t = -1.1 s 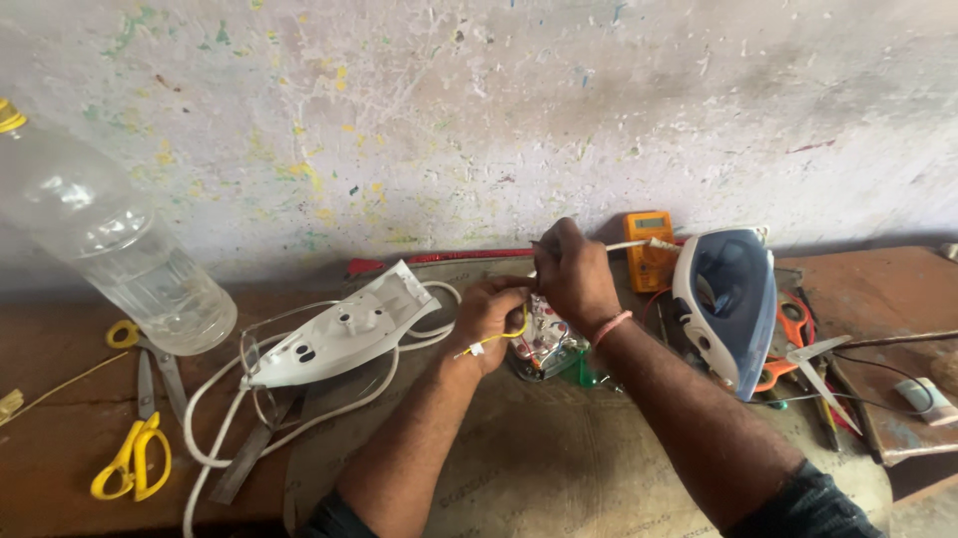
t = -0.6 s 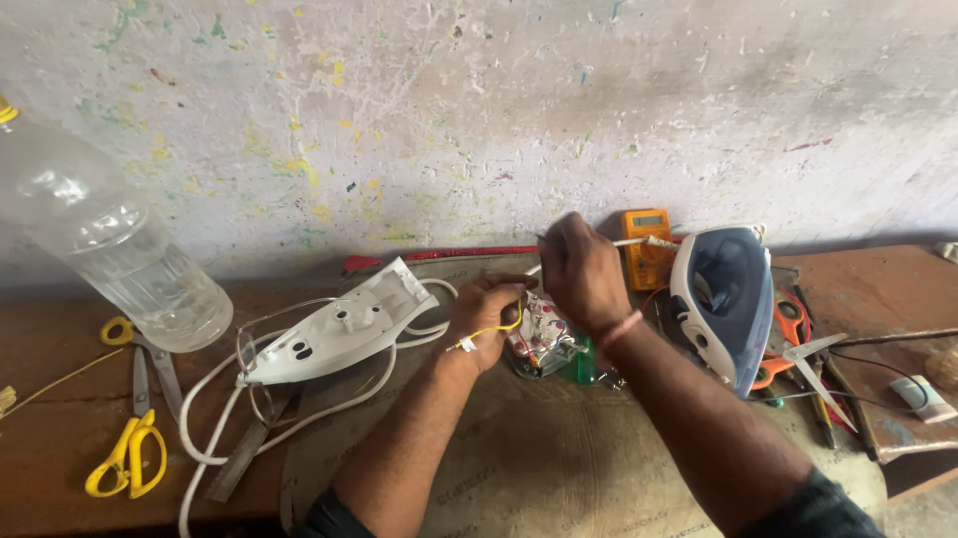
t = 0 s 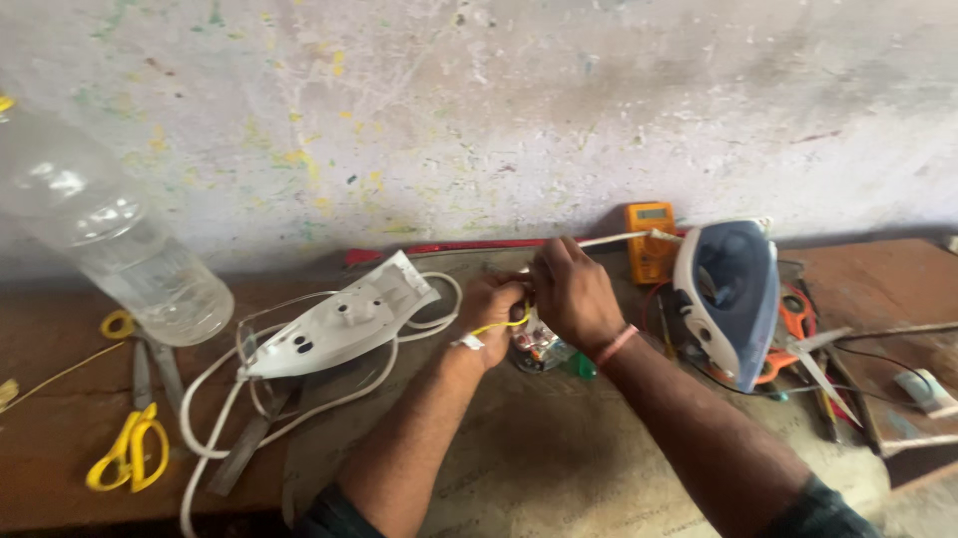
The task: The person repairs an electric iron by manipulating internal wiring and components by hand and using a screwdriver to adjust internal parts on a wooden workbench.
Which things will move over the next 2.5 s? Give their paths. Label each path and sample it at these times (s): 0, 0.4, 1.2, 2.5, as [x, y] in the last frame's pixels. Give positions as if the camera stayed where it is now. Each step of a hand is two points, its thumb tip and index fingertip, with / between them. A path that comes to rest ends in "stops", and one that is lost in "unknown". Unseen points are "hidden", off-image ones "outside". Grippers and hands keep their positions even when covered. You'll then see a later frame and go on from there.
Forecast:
left hand: [526, 287]/[534, 285] [527, 285]/[537, 285] [520, 274]/[526, 274] [515, 271]/[521, 269]
right hand: [536, 261]/[544, 259] [540, 266]/[544, 265] [588, 232]/[592, 238] [629, 270]/[637, 229]

